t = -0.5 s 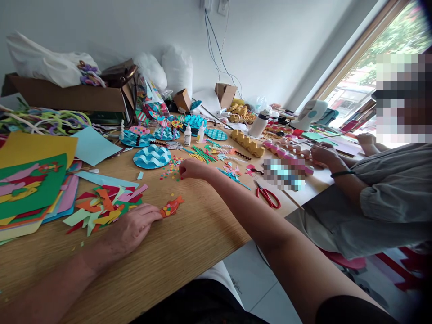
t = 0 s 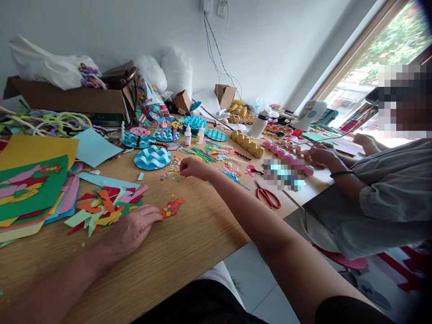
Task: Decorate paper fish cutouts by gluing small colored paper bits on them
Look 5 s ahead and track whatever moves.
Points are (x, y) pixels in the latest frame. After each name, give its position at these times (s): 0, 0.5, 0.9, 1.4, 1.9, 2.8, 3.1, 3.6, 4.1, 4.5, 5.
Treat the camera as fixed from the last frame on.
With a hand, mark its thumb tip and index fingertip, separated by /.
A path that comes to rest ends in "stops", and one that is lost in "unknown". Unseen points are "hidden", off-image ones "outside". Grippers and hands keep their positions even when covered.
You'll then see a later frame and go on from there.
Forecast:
small yellow paper dot: (180, 174) (177, 175) (177, 177) (178, 178) (178, 178) (179, 176) (178, 178) (177, 179) (177, 180) (175, 185) (174, 205)
left hand: (148, 219)/(164, 221) (162, 188)/(161, 186) (182, 177)/(178, 179) (183, 177)/(178, 180) (181, 177)/(176, 179) (180, 178)/(177, 180) (181, 178)/(177, 179) (180, 181)/(178, 181) (179, 182)/(178, 182) (169, 189)/(165, 188) (159, 214)/(167, 213)
right hand: (183, 175)/(181, 176) (177, 175)/(179, 170) (177, 178)/(180, 173) (177, 180)/(179, 175) (178, 180)/(179, 176) (187, 177)/(180, 178) (180, 178)/(179, 179) (180, 181)/(179, 183) (178, 182)/(177, 184) (178, 184)/(179, 187) (177, 209)/(177, 212)

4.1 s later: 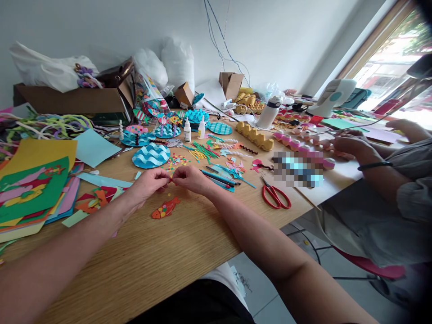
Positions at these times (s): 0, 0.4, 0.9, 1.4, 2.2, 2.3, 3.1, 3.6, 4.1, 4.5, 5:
small yellow paper dot: (171, 179) (170, 183) (168, 205) (165, 208) (167, 208) (167, 208) (166, 209) (166, 208) (165, 208) (165, 206) hidden
left hand: (173, 181)/(172, 181) (161, 189)/(158, 187) (151, 215)/(160, 214) (150, 217)/(160, 217) (147, 218)/(161, 217) (147, 218)/(161, 217) (145, 218)/(160, 215) (145, 219)/(160, 215) (145, 219)/(158, 218) (144, 220)/(159, 218) (146, 215)/(157, 213)
right hand: (174, 180)/(173, 182) (173, 183)/(174, 186) (172, 209)/(171, 212) (170, 212)/(171, 216) (171, 211)/(172, 212) (171, 211)/(172, 212) (170, 211)/(166, 213) (170, 208)/(168, 210) (169, 209)/(165, 210) (169, 209)/(167, 210) (182, 197)/(178, 200)

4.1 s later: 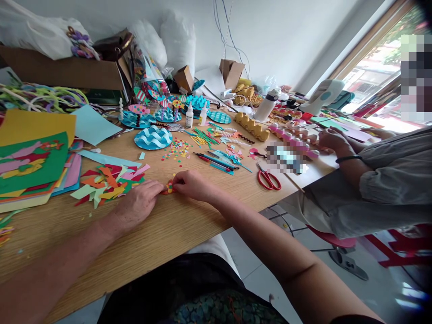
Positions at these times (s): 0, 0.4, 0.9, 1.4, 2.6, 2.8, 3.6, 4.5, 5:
small green paper dot: hidden hidden hidden hidden (183, 156) (175, 159) (162, 179) (177, 181) (176, 183)
left hand: (155, 194)/(166, 194) (155, 194)/(167, 194) (156, 190)/(165, 189) (156, 187)/(163, 190) (157, 188)/(164, 191) (161, 184)/(165, 182) (162, 185)/(163, 189) (160, 189)/(167, 192) (160, 192)/(168, 195)
right hand: (176, 186)/(172, 188) (176, 186)/(173, 188) (189, 176)/(184, 179) (193, 163)/(189, 165) (186, 158)/(183, 157) (176, 165)/(176, 159) (162, 183)/(164, 178) (180, 181)/(178, 183) (179, 184)/(178, 186)

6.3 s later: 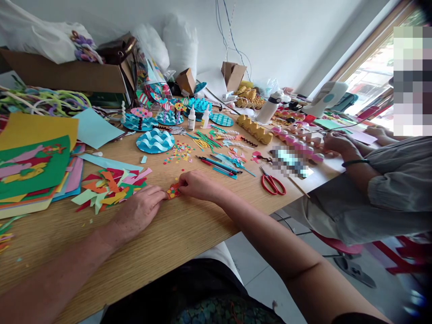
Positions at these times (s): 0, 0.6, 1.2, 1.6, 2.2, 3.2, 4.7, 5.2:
right hand: (181, 189)/(182, 191) (181, 190)/(181, 191) (180, 191)/(181, 191) (179, 191)/(181, 191) (182, 188)/(180, 191) (179, 188)/(178, 192) (190, 163)/(187, 164) (192, 157)/(187, 158)

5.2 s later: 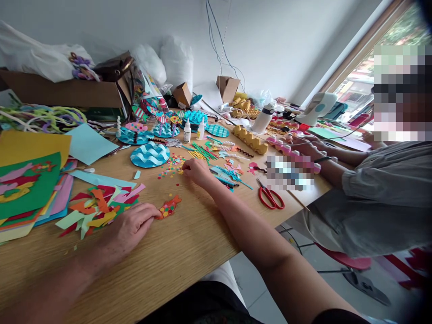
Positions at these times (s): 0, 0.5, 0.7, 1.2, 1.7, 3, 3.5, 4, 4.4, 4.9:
right hand: (187, 171)/(182, 172) (183, 175)/(178, 175) (183, 174)/(179, 175) (183, 175)/(178, 175) (176, 172)/(176, 173) (190, 171)/(186, 173) (182, 176)/(179, 178) (185, 173)/(181, 175) (185, 168)/(181, 170) (178, 173)/(175, 175)

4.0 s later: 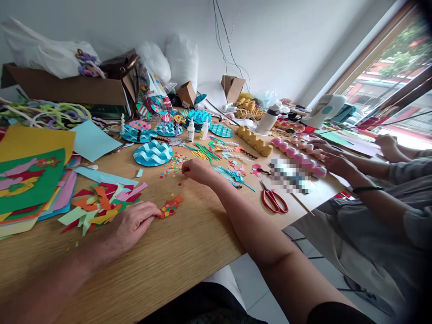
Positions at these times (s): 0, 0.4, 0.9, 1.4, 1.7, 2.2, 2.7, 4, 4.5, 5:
small red paper dot: hidden hidden hidden hidden hidden hidden (180, 184) (178, 185) (169, 185) (151, 199)
left hand: (153, 214)/(162, 217) (152, 214)/(162, 217) (153, 215)/(162, 217) (154, 214)/(162, 217) (153, 214)/(162, 216) (153, 214)/(162, 216) (153, 214)/(161, 216) (155, 215)/(161, 216) (156, 207)/(159, 204) (154, 201)/(157, 201)
right hand: (187, 173)/(183, 175) (188, 167)/(184, 169) (180, 172)/(177, 174) (185, 171)/(181, 173) (189, 172)/(185, 172) (190, 173)/(188, 173) (186, 178)/(183, 179) (182, 184)/(179, 185) (172, 185)/(172, 185) (152, 200)/(155, 199)

